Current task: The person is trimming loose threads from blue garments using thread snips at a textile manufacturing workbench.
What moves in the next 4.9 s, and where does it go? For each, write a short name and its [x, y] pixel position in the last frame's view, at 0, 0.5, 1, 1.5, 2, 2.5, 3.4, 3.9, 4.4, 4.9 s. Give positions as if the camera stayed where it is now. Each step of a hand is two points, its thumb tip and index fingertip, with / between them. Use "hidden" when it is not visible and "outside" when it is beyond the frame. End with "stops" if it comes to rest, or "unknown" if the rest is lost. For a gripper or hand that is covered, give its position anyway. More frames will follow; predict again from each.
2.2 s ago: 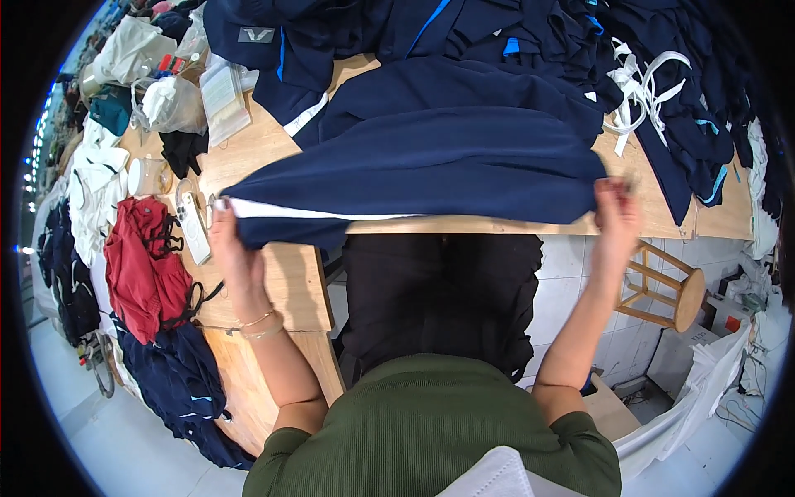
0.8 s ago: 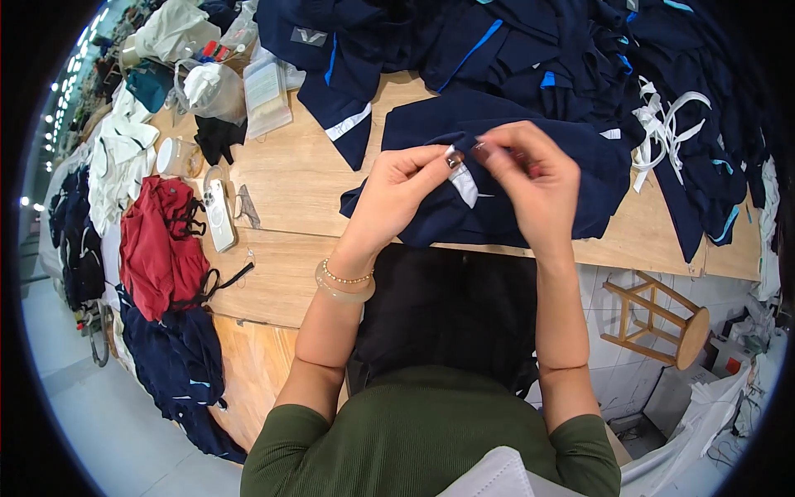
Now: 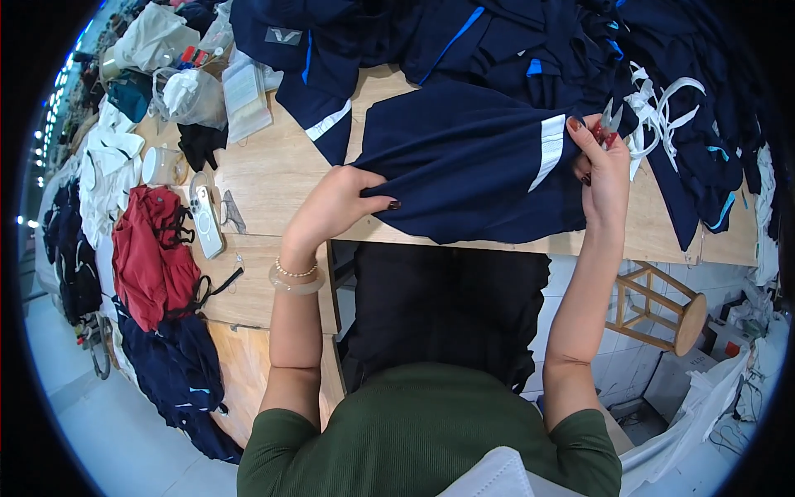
navy shorts with white trim: [472, 174] [484, 184] [485, 183] [495, 181] [479, 178] [491, 174] [488, 167] [491, 168] [490, 165] [496, 173]
red-handled thread snips: [606, 127] [612, 199] [530, 207] [433, 220] [532, 240] [541, 207] [500, 210] [493, 212] [490, 205] [534, 185]
left hand: [396, 205]/[378, 198] [382, 219]/[387, 203] [405, 229]/[419, 214] [389, 208]/[415, 214] [378, 192]/[401, 184] [409, 188]/[425, 182] [420, 192]/[437, 180] [422, 191]/[440, 179] [424, 192]/[433, 165] [437, 192]/[439, 176]
right hand: [567, 122]/[574, 129] [594, 206]/[588, 192] [563, 209]/[556, 194] [437, 216]/[440, 204] [511, 220]/[515, 212] [516, 216]/[535, 195] [491, 217]/[511, 210] [485, 219]/[504, 211] [483, 213]/[504, 207] [504, 189]/[509, 176]

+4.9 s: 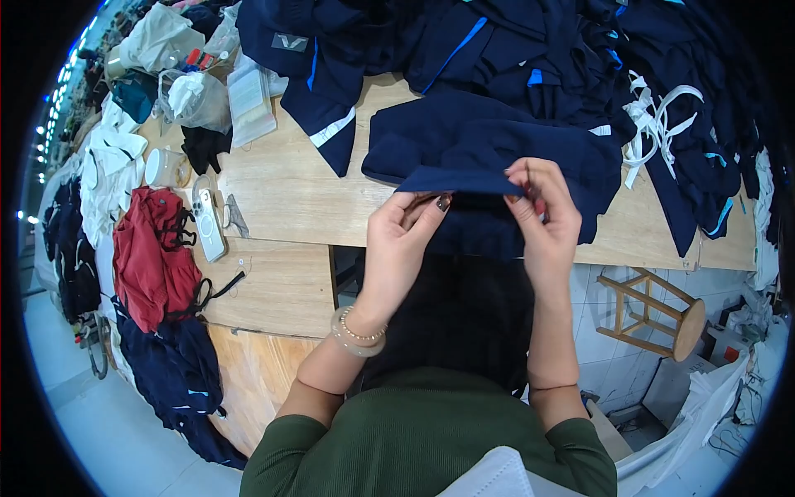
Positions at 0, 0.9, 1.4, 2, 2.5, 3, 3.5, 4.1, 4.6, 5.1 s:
navy shorts with white trim: [494, 180] [486, 176] [482, 168] [475, 170] [472, 168] [474, 162] [473, 181] [512, 183] [510, 167] [492, 155]
red-handled thread snips: [532, 193] [536, 173] [500, 189] [498, 193] [501, 189] [487, 185] [550, 213] [607, 242] [676, 215] [666, 161]
left hand: [437, 199]/[439, 184] [446, 166]/[466, 165] [433, 163]/[459, 159] [437, 168]/[452, 154] [436, 167]/[453, 153] [440, 169]/[449, 152] [356, 153]/[358, 138] [461, 187]/[471, 174] [330, 118]/[329, 128] [356, 102]/[342, 119]
right hand: [502, 196]/[507, 183] [517, 183]/[529, 156] [485, 203]/[513, 186] [487, 206]/[508, 180] [490, 201]/[509, 178] [484, 199]/[500, 174] [572, 183]/[584, 196] [579, 212]/[574, 208] [662, 184]/[657, 168] [644, 144]/[641, 139]

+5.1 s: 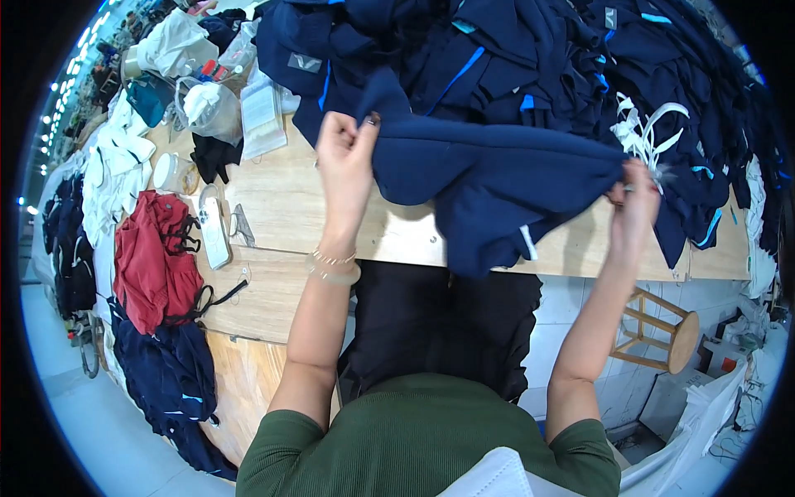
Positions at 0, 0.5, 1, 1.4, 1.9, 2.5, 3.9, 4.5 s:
navy shorts with white trim: [491, 174] [487, 191] [484, 192] [487, 190] [469, 195] stops
red-handled thread snips: [652, 178] [600, 192] [600, 196] [606, 180] [488, 157] [484, 161] [505, 171] [508, 171]
left hand: [371, 121]/[358, 136] [446, 160]/[445, 144] [438, 153]/[441, 155] [440, 141]/[445, 142] [445, 142]/[445, 140] [450, 147]/[450, 143] [436, 156]/[440, 156] [418, 145]/[426, 148]
right hand: [631, 163]/[629, 159] [584, 182]/[576, 183] [585, 185]/[579, 183] [591, 176]/[588, 177] [488, 164]/[501, 157] [483, 167]/[493, 157] [487, 177]/[490, 169] [487, 176]/[490, 166]

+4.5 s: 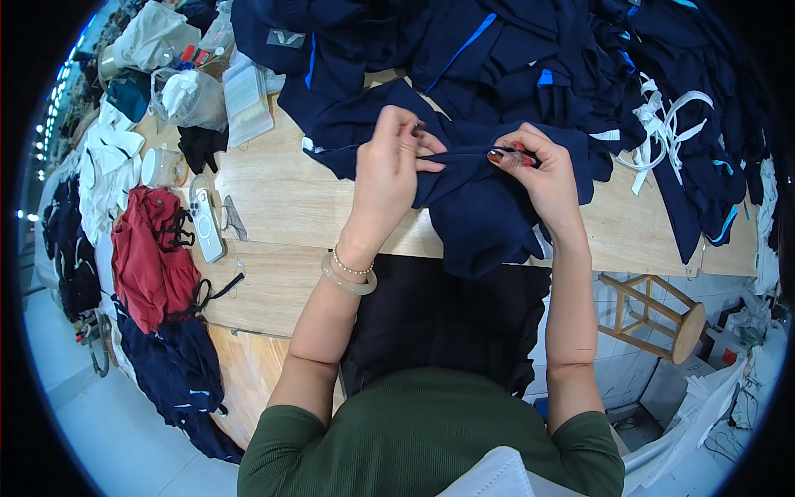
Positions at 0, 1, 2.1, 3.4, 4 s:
navy shorts with white trim: [475, 189] [544, 179] hidden hidden hidden
red-handled thread snips: [518, 155] [658, 196] hidden hidden hidden
navy garment with light blue stripe: hidden outside outside [559, 113] [559, 119]
left hand: [412, 127]/[421, 130] [358, 164]/[350, 129] [388, 190]/[396, 194] [444, 207]/[452, 202] [542, 53]/[521, 33]
right hand: [493, 161]/[497, 149] [595, 210]/[600, 171] [604, 137]/[610, 140] [588, 186]/[599, 169] [587, 180]/[590, 172]

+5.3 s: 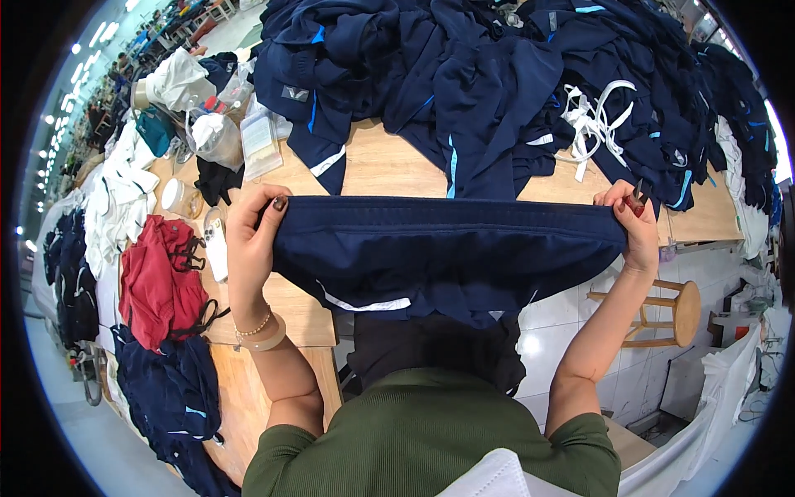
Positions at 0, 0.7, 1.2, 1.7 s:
red-handled thread snips: [636, 199] [649, 214] [518, 151] [521, 156]
navy shorts with white trim: [447, 255] [446, 248] [440, 229] [439, 229]
left hand: [280, 199]/[285, 200] [298, 234]/[300, 239] [362, 173]/[360, 167] [358, 177]/[359, 168]
right hand: [614, 202]/[608, 208] [630, 226]/[622, 235] [519, 151]/[519, 147] [519, 157]/[519, 150]

